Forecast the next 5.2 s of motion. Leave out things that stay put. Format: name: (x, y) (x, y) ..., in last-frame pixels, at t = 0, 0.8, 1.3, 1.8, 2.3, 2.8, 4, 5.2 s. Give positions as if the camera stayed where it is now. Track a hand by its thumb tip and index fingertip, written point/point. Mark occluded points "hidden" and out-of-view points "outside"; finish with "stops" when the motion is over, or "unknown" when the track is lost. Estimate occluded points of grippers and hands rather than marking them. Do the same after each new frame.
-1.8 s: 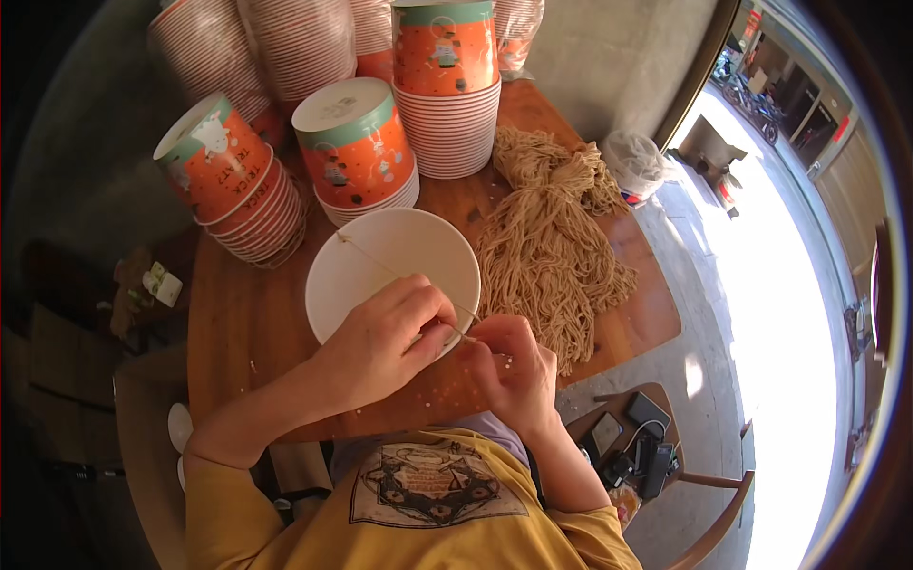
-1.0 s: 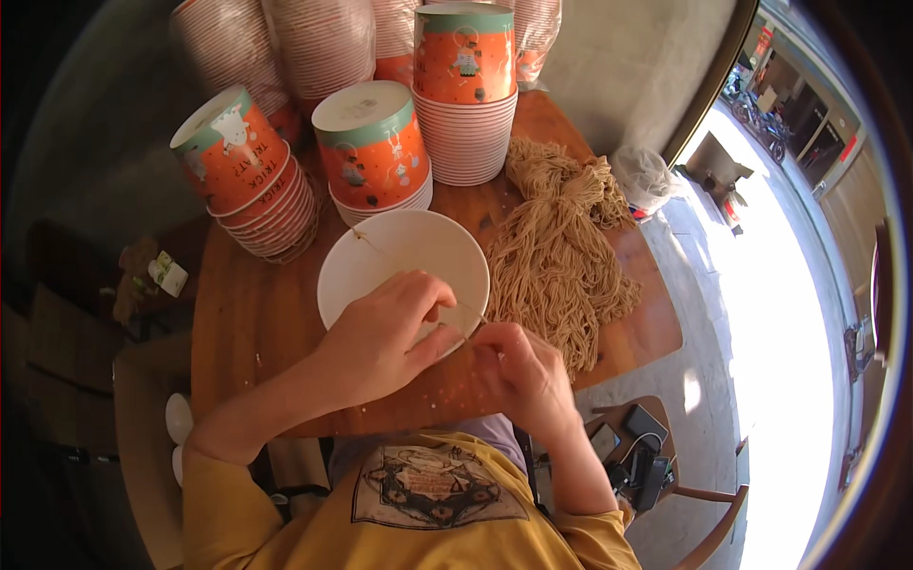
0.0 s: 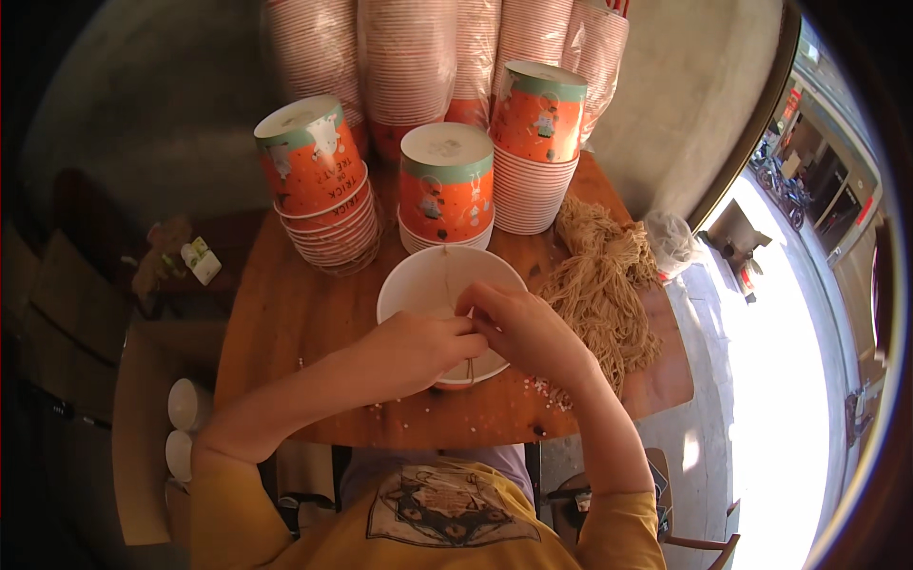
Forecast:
orange Halloween paper bucket: (449, 311) (438, 314) (420, 367) (284, 377) (301, 125) (311, 156) stops
orange Halloween paper bucket: (447, 182) (447, 182) (447, 182) (447, 182) (447, 182) (452, 177) (489, 171) (420, 309)
piece of tan twine: (458, 308) (451, 288) (454, 309) hidden hidden hidden hidden hidden
left hand: (455, 359)/(466, 353) (463, 398)/(462, 378) (417, 398)/(431, 383) (238, 274)/(250, 244) (199, 324)/(204, 312) (300, 350)/(306, 342) (428, 266)/(418, 207) (443, 482)/(451, 442)
right hand: (476, 321)/(470, 306) (465, 316)/(469, 312) (469, 316)/(472, 302) (364, 345)/(368, 343) (354, 147)/(351, 156) (399, 196)/(405, 181) (581, 267)/(587, 248) (446, 458)/(456, 454)

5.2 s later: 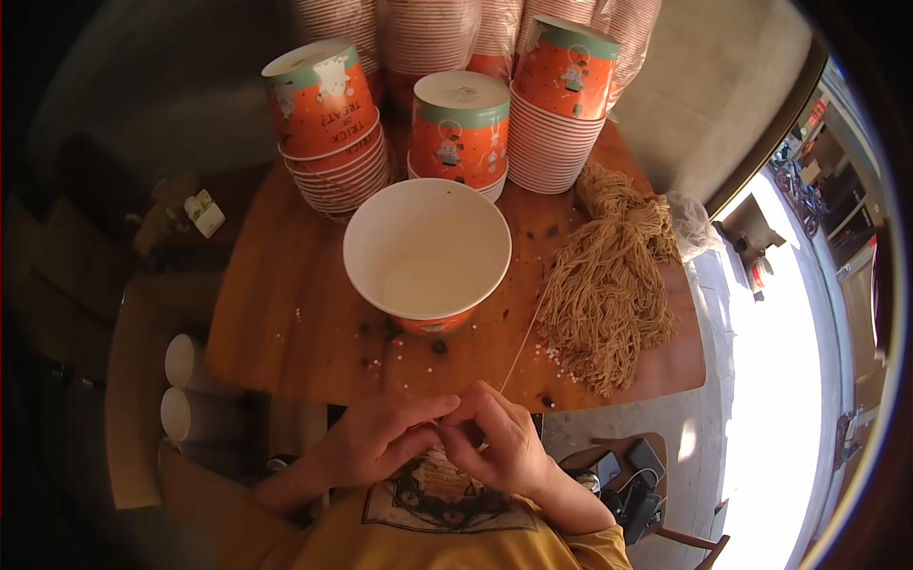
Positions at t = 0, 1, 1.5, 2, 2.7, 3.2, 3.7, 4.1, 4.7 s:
orange Halloween paper bucket: (428, 256) (439, 248) (445, 241) (446, 242) (449, 239) (448, 241) (444, 235) (449, 233) (446, 240)
piece of tan twine: (514, 363) (493, 362) (507, 366) (505, 364) (498, 327) (499, 324) (507, 324) (492, 323) (503, 351)
left hand: (442, 453)/(454, 407) (450, 312)/(451, 298) (464, 310)/(467, 295) (463, 306)/(465, 294) (458, 323)/(480, 302) (456, 309)/(461, 297) (453, 277)/(474, 266) (441, 313)/(505, 288) (449, 370)/(499, 345)
right hand: (446, 426)/(458, 422) (486, 364)/(494, 359) (464, 345)/(477, 339) (459, 348)/(466, 342) (481, 322)/(482, 320) (475, 318)/(483, 314) (473, 299)/(485, 299) (472, 321)/(481, 316) (461, 380)/(507, 333)

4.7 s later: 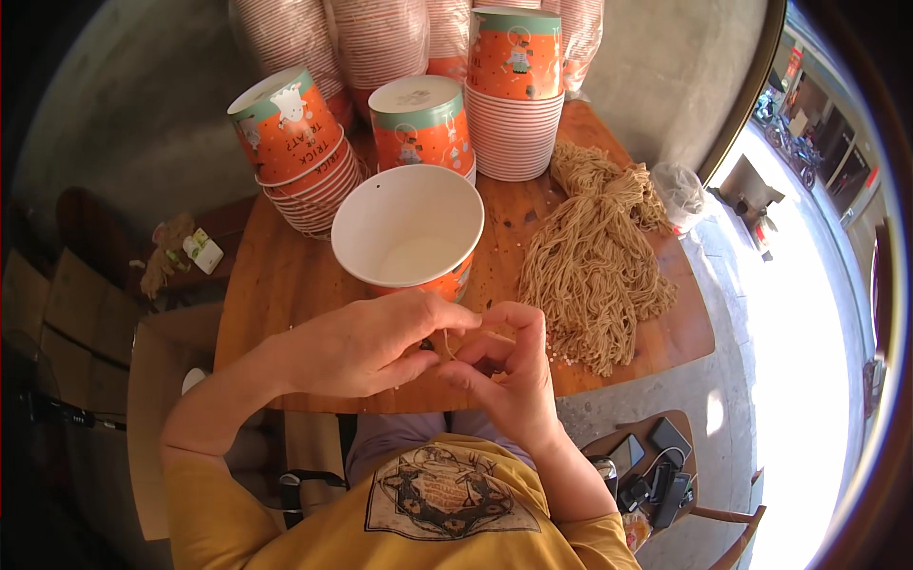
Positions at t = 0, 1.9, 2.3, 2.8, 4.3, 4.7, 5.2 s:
piece of tan twine: (478, 336) (452, 349) (453, 344) (451, 354) (481, 311) (478, 304) (454, 277)
left hand: (426, 362)/(468, 329) (445, 353)/(434, 360) (423, 345)/(423, 345) (439, 333)/(432, 378) (425, 286)/(445, 257) (434, 265)/(448, 262) (436, 268)/(430, 269)
right hand: (441, 371)/(482, 318) (457, 358)/(458, 350) (457, 350)/(454, 357) (446, 362)/(451, 356) (450, 283)/(463, 280) (447, 279)/(461, 274) (455, 284)/(465, 274)

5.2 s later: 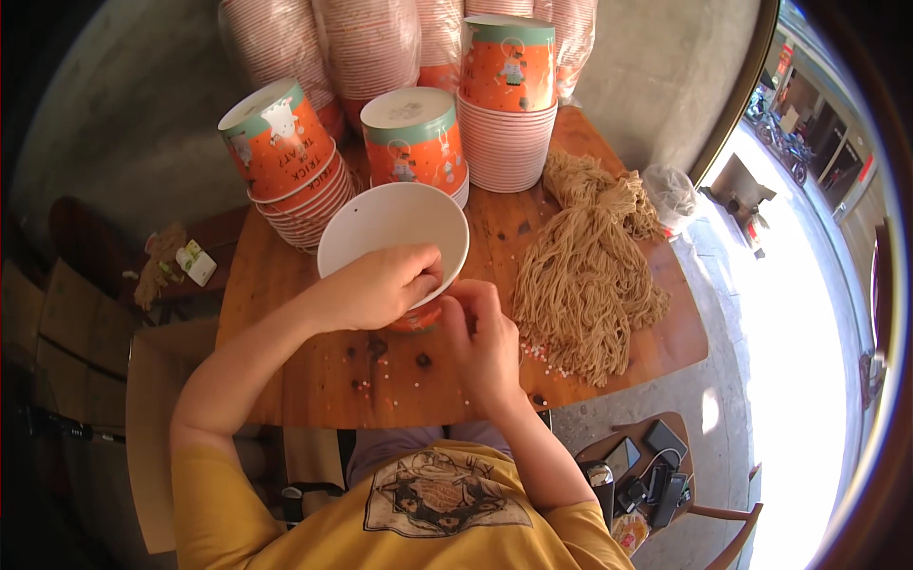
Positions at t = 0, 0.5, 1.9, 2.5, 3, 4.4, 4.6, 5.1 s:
piece of tan twine: (449, 295) (445, 259) (470, 260) (464, 269) (457, 277) (465, 258) (461, 270) (469, 278)
left hand: (432, 286)/(426, 287) (434, 277)/(453, 246) (451, 275)/(458, 282) (451, 277)/(457, 283) (449, 269)/(456, 273) (449, 275)/(463, 279) (448, 286)/(463, 264) (457, 279)/(475, 231)
right hand: (451, 302)/(461, 292) (444, 271)/(444, 274) (476, 282)/(489, 275) (457, 290)/(468, 290) (450, 304)/(451, 285) (464, 293)/(462, 278) (470, 292)/(475, 270) (469, 287)/(479, 278)

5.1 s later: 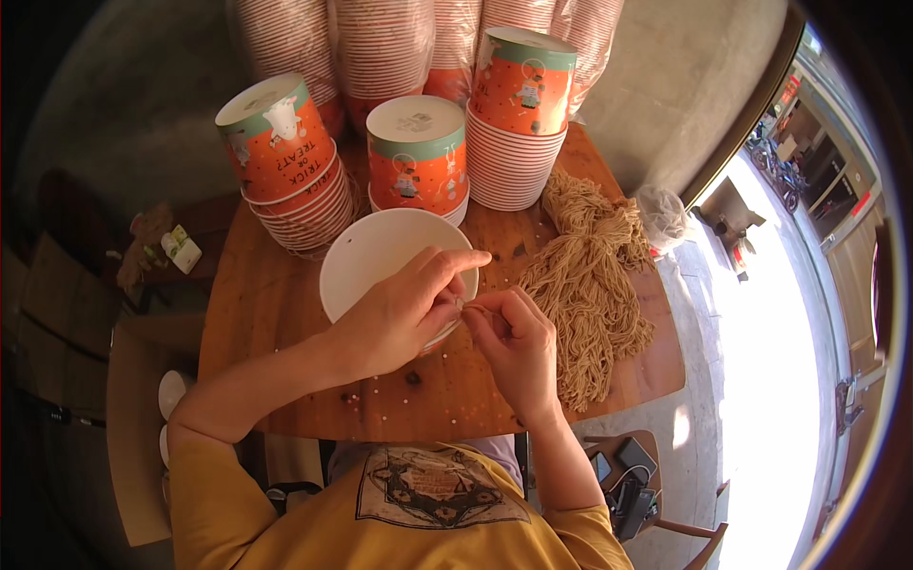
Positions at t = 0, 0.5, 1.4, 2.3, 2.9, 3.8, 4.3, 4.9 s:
piece of tan twine: (468, 308) (466, 312) (465, 309) (463, 311) (469, 313) (468, 320) (461, 322) (456, 327)
left hand: (455, 308)/(479, 265) (448, 312)/(451, 302) (431, 304)/(452, 287) (453, 315)/(453, 290) (456, 312)/(456, 283) (446, 318)/(444, 310) (451, 323)/(447, 315) (437, 310)/(434, 302)
right hand: (466, 315)/(477, 308) (464, 320)/(475, 316) (465, 318)/(476, 318) (466, 318)/(476, 317) (476, 324)/(488, 304) (476, 329)/(483, 320) (462, 331)/(474, 318) (466, 353)/(473, 345)

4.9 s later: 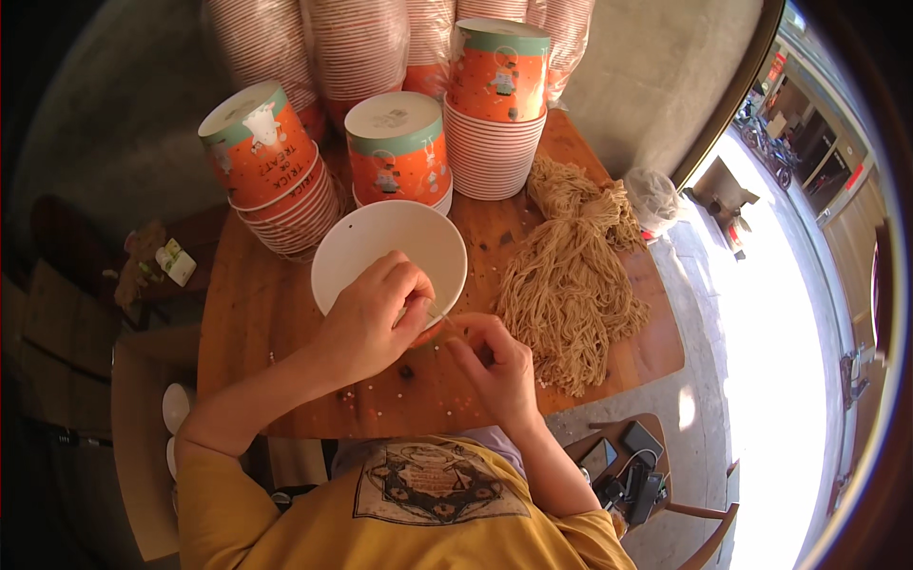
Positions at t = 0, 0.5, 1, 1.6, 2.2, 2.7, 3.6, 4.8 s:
orange Halloween paper bucket: (389, 268) (413, 285) (425, 290) (419, 279) (414, 281) (412, 277) (430, 280) (423, 273)
piece of tan twine: (444, 318) (422, 325) (393, 288) (416, 278) (447, 238) (464, 224) (498, 245) (491, 239)
left hand: (423, 302)/(419, 294) (390, 358)/(391, 345) (380, 311)/(372, 306) (384, 354)/(385, 340) (334, 269)/(345, 264) (452, 329)/(457, 303) (466, 313)/(462, 294) (466, 307)/(467, 304)
right hand: (456, 344)/(463, 336) (446, 299)/(446, 289) (412, 267)/(421, 265) (437, 254)/(447, 254) (536, 224)/(515, 225) (524, 209)/(497, 198) (500, 320)/(501, 310) (478, 318)/(489, 313)

